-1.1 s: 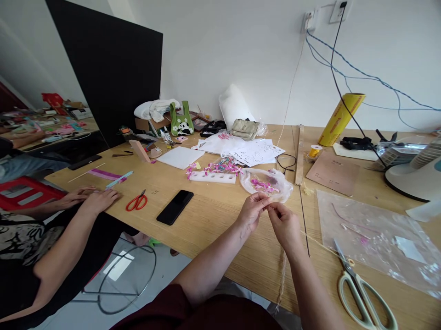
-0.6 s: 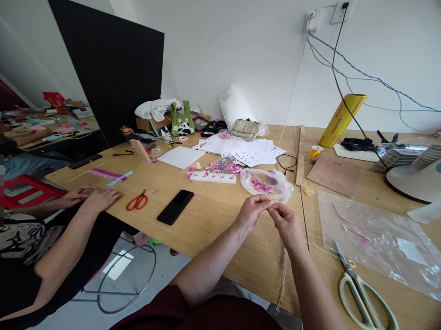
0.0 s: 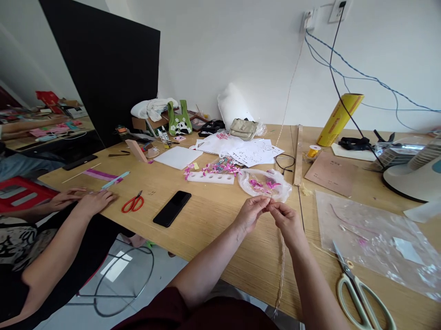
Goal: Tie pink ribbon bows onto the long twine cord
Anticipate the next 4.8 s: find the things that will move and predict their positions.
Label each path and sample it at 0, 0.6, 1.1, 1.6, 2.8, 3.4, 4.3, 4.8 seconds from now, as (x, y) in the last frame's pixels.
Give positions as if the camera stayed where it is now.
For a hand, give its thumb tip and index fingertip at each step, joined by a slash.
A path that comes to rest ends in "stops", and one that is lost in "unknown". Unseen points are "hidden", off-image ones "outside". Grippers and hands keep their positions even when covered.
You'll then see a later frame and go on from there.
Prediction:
left hand: (270, 200)/(273, 203) (271, 199)/(269, 200) (265, 199)/(263, 200) (262, 198)/(260, 200) (265, 200)/(264, 202) (265, 200)/(263, 203) (263, 198)/(261, 201) (261, 197)/(260, 200)

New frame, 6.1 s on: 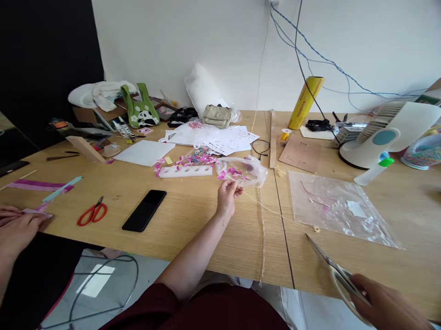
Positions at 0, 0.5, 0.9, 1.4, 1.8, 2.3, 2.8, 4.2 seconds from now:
large white-handled scissors: (304, 247) (284, 248) (252, 229) (251, 221) (251, 218) (254, 218) (317, 268) (294, 235)
left hand: (238, 182)/(235, 185) (237, 182)/(235, 186) (236, 182)/(235, 185) (236, 184)/(235, 187) (236, 185)/(236, 189) (236, 186)/(235, 190) (234, 185)/(233, 189) (242, 190)/(240, 192)

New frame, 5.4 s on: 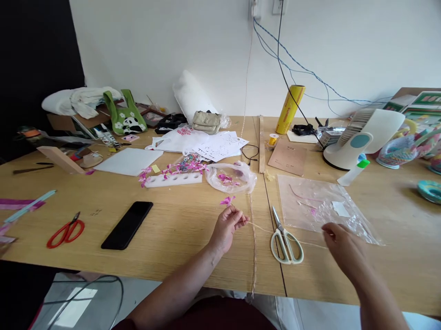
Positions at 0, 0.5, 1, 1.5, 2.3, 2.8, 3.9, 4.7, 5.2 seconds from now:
large white-handled scissors: (284, 239) (282, 229) (267, 192) (268, 187) stops
pink ribbon flower on a thin stem: (227, 202) (230, 205) (232, 208) (232, 207) (233, 208) (232, 207) (217, 188) (207, 186) (213, 183)
small roll of thin beige tape: (329, 235) (324, 244) stops
flat clear plastic zip bag: (324, 208) (324, 208) (324, 208) (312, 193) (322, 198) (318, 204) stops
left hand: (241, 212)/(239, 217) (243, 216)/(242, 220) (246, 218)/(244, 223) (244, 218)/(242, 224) (246, 219)/(243, 225) (246, 218)/(244, 223) (233, 196)/(232, 200) (223, 193)/(222, 196) (229, 192)/(230, 196)
right hand: (325, 230)/(321, 230) (275, 212)/(276, 211) (270, 184)/(272, 183) (281, 189)/(282, 189) (305, 191)/(303, 194) (283, 209)/(278, 200) (243, 202)/(242, 200) (308, 237)/(308, 231) unknown

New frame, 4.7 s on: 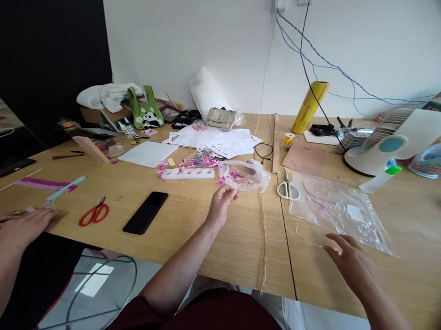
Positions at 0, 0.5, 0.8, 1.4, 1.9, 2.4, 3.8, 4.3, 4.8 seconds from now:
pink ribbon flower on a thin stem: (221, 182) (228, 179) (228, 178) (230, 184) (234, 184) (247, 186) (242, 189) stops
left hand: (236, 190)/(235, 194) (243, 190)/(244, 194) (241, 188)/(242, 193) (245, 190)/(243, 194) (247, 190)/(244, 193) (244, 191)/(252, 189) (247, 190)/(244, 195) (249, 191)/(243, 194) (245, 191)/(247, 197)

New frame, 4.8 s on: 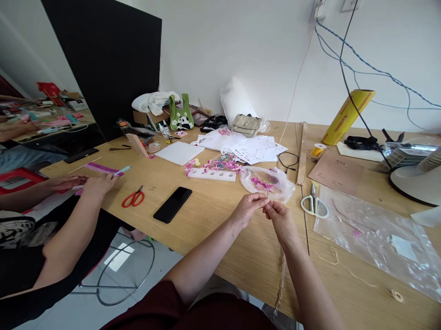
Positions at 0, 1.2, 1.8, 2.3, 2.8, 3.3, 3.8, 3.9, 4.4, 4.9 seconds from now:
pink ribbon flower on a thin stem: (267, 197) (280, 194) (284, 193) (278, 196) (275, 201) (275, 197) (272, 202) stops
left hand: (270, 200)/(270, 206) (269, 202)/(271, 202) (272, 202)/(272, 204) (264, 195)/(265, 185) (272, 201)/(281, 194) (273, 210)/(269, 190) (266, 200)/(266, 205) (264, 198)/(265, 205) (263, 199)/(262, 204) (258, 196)/(262, 204)
right hand: (264, 203)/(265, 212) (273, 194)/(275, 198) (277, 197)/(279, 199) (272, 199)/(272, 197) (268, 202)/(269, 204) (270, 200)/(270, 199) (270, 204)/(268, 203) (271, 204)/(268, 203) (268, 204)/(267, 207) (268, 203)/(268, 207)

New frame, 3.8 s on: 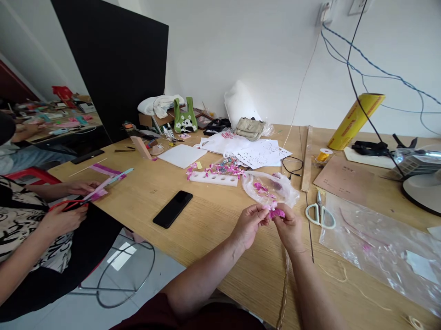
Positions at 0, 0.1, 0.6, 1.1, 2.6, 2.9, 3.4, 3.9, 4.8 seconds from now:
pink ribbon flower on a thin stem: (275, 212) (274, 212) (274, 212) (273, 211) (287, 207) (286, 207) (283, 205) (280, 204) (264, 201)
left hand: (268, 210)/(268, 215) (266, 208)/(267, 215) (265, 209)/(264, 214) (259, 206)/(263, 213) (260, 207)/(265, 209) (263, 209)/(269, 214) (264, 206)/(268, 210) (268, 207)/(274, 206) (265, 197)/(265, 202)
right hand: (272, 213)/(271, 212) (273, 213)/(270, 212) (270, 213)/(269, 216) (271, 213)/(270, 216) (277, 208)/(279, 210) (276, 208)/(277, 210) (274, 209)/(276, 209) (271, 209)/(280, 204) (268, 211)/(262, 214)

